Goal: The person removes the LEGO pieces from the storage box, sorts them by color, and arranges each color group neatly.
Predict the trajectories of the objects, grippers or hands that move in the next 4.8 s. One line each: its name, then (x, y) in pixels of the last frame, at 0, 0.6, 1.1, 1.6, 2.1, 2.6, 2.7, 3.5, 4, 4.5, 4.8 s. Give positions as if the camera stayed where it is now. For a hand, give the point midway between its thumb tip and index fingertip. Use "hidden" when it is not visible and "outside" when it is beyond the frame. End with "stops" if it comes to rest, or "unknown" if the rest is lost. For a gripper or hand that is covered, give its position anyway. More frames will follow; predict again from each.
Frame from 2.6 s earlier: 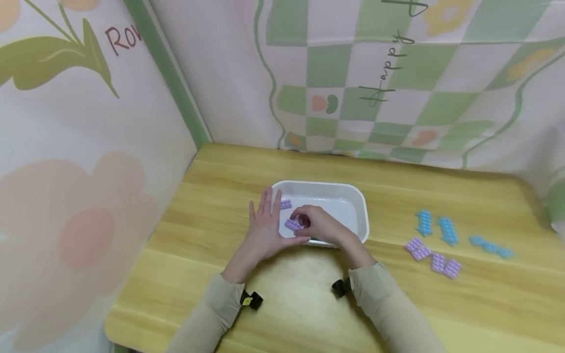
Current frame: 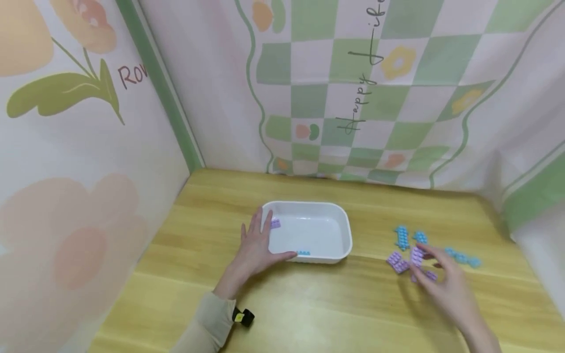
purple LEGO brick: (417, 256) (453, 281) (444, 284) stops
purple LEGO brick: (275, 224) (275, 224) (275, 224) (275, 224) (275, 224) (274, 226) (276, 227) (281, 238) (285, 235) (293, 227) (314, 230)
right hand: (425, 256) (459, 279) (451, 281) (443, 261) (332, 226) (289, 232) (288, 233) (288, 242) (291, 238) (300, 229) (318, 231)

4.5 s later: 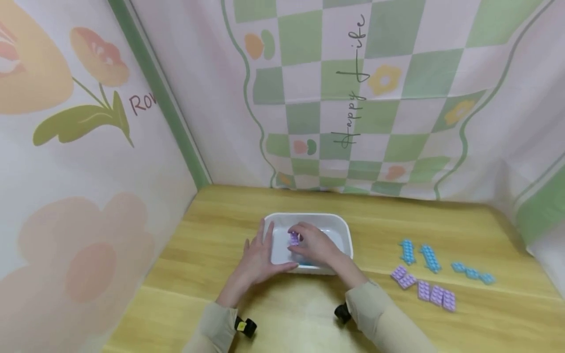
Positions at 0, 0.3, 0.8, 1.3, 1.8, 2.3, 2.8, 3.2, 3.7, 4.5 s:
purple LEGO brick: (294, 239) (313, 242) (363, 247) (450, 282) (480, 306) (465, 304) stops
right hand: (300, 241) (317, 243) (367, 247) (452, 283) (481, 305) (467, 303) (469, 292) (422, 256) (347, 236) (312, 263)

